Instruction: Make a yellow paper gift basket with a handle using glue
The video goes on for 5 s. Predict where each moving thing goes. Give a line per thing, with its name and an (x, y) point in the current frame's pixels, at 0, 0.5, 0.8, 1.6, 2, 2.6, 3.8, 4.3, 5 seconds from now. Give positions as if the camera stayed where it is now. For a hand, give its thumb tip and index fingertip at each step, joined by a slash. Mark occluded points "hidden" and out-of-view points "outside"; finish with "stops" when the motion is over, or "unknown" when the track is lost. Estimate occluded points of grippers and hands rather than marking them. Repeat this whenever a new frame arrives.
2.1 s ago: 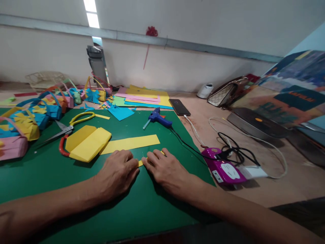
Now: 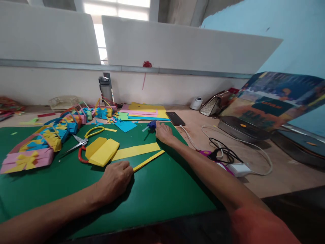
narrow folded yellow paper strip: (142, 165) (139, 162) stops
blue hot glue gun: (153, 125) (169, 144) (168, 157) (156, 161) (147, 167) (138, 173) (157, 157) (159, 157) (160, 133)
left hand: (130, 168)/(127, 176) (130, 165)/(128, 171) (132, 165)/(131, 170) (130, 166)/(129, 174) (129, 167)/(128, 175) (126, 168)/(132, 171) (126, 168)/(131, 173) (122, 169)/(127, 176) (132, 166)/(129, 172)
right hand: (154, 128)/(156, 124) (165, 154)/(166, 155) (170, 169)/(167, 170) (158, 171)/(163, 174) (149, 180)/(153, 181) (139, 189)/(145, 189) (157, 168)/(163, 171) (160, 168)/(166, 169) (154, 139)/(156, 143)

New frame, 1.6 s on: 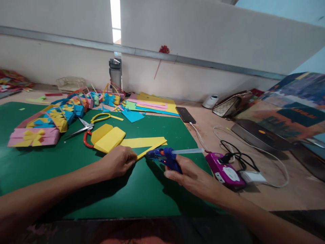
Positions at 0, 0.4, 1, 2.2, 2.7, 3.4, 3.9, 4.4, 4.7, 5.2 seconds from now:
narrow folded yellow paper strip: (144, 154) (143, 153) (143, 153) (144, 155) (144, 154) (144, 154) (145, 154) (139, 157) (136, 159) (147, 153)
blue hot glue gun: (166, 157) (154, 162) (144, 168) (167, 154) (170, 154) (177, 129) (157, 132) (161, 134) (164, 135) (188, 124)
left hand: (136, 158)/(133, 166) (135, 159)/(133, 166) (131, 160)/(137, 164) (131, 160)/(136, 165) (127, 160)/(131, 167) (137, 159)/(133, 164) (139, 165)/(142, 157) (129, 171)/(131, 163) (118, 177)/(122, 170) (145, 165)/(145, 153)
right hand: (167, 168)/(172, 172) (156, 176)/(160, 177) (145, 184)/(150, 184) (166, 166)/(172, 169) (170, 166)/(175, 168) (166, 134)/(167, 138) (147, 140)/(148, 141) (148, 142)/(148, 142) (148, 143)/(149, 142) (166, 126)/(164, 130)

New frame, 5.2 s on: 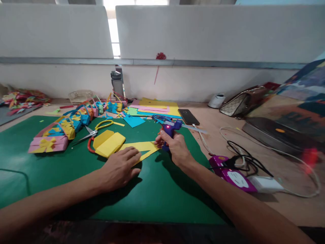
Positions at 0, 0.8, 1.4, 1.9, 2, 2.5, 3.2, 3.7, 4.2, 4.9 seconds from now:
narrow folded yellow paper strip: (144, 157) (153, 156) (142, 162) (145, 158) (144, 159) (143, 158) (153, 155) (162, 146) (158, 149) (173, 138)
left hand: (141, 169)/(142, 157) (146, 183)/(153, 163) (132, 168)/(134, 171) (137, 164)/(137, 166) (136, 161)/(136, 166) (145, 162)/(146, 164) (150, 165)/(146, 173) (150, 163)/(146, 174) (150, 164)/(146, 174) (148, 152)/(147, 157)
right hand: (159, 129)/(160, 133) (169, 128)/(168, 124) (172, 135)/(170, 135) (152, 155)/(153, 157) (153, 154)/(153, 157) (158, 142)/(159, 133) (156, 145)/(158, 155) (153, 148)/(158, 163) (163, 136)/(163, 150) (165, 133)/(164, 141)

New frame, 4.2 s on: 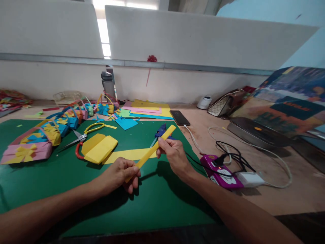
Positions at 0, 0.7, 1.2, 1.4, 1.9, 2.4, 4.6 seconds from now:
narrow folded yellow paper strip: (151, 151) (166, 139) (164, 141) (184, 130) (146, 151) (141, 157) (141, 157)
yellow paper basket body: (100, 148) (100, 148) (100, 148) (100, 148) (100, 148) (102, 137) hidden
left hand: (143, 167)/(140, 178) (142, 155)/(141, 160) (152, 153)/(151, 164) (138, 141)/(133, 155) (93, 129)/(97, 129) (98, 127)/(105, 122) unknown
right hand: (156, 138)/(157, 152) (158, 135)/(157, 143) (155, 138)/(157, 151) (165, 128)/(166, 140) (141, 151)/(150, 160) (144, 148)/(146, 154) (171, 141)/(171, 138)

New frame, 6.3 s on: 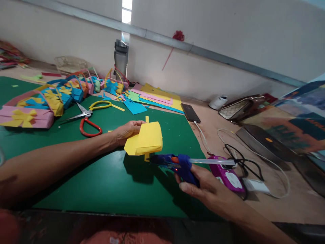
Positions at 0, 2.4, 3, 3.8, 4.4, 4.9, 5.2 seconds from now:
blue hot glue gun: (178, 165) (205, 122) (173, 130) (182, 130) stops
yellow paper basket body: (145, 140) (145, 144) (148, 159) (152, 159) (161, 150) (154, 145) (156, 148)
left hand: (150, 131)/(149, 127) (154, 134)/(150, 130) (145, 142)/(152, 147) (153, 147)/(154, 153) (154, 155)/(157, 150) (153, 150)/(149, 151) (154, 152)/(152, 151)
right hand: (179, 180)/(176, 178) (201, 131)/(203, 118) (175, 132)/(174, 127) (163, 157)/(161, 160) (175, 148)/(175, 156) (168, 155)/(164, 156) (165, 156)/(158, 158)

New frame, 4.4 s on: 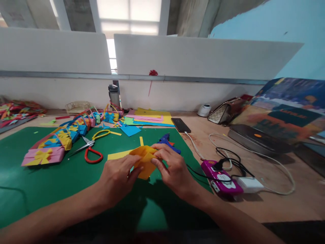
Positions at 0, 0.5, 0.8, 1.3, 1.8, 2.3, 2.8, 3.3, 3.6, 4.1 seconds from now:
narrow folded yellow paper strip: (142, 142) (142, 142) (142, 142) (142, 142) (142, 142) (142, 142) (133, 148) (148, 134) (178, 114) (174, 114)
yellow paper basket body: (144, 161) (139, 158) (141, 160) (138, 158) (136, 158) (121, 149) (118, 149) (119, 149) (130, 161) (134, 166)
left hand: (140, 166)/(142, 162) (139, 163)/(138, 165) (140, 164)/(140, 164) (138, 167)/(146, 162) (135, 164)/(142, 161) (119, 148)/(122, 144) (116, 145)/(117, 139) (116, 145)/(116, 140) (126, 158)/(131, 155) (130, 167)/(135, 163)
right hand: (154, 157)/(154, 163) (149, 163)/(146, 165) (146, 165)/(142, 167) (148, 166)/(141, 168) (152, 159)/(150, 161) (150, 151)/(157, 159) (133, 149)/(132, 160) (142, 144)/(148, 150) (153, 136)/(153, 139) (147, 153)/(148, 159)

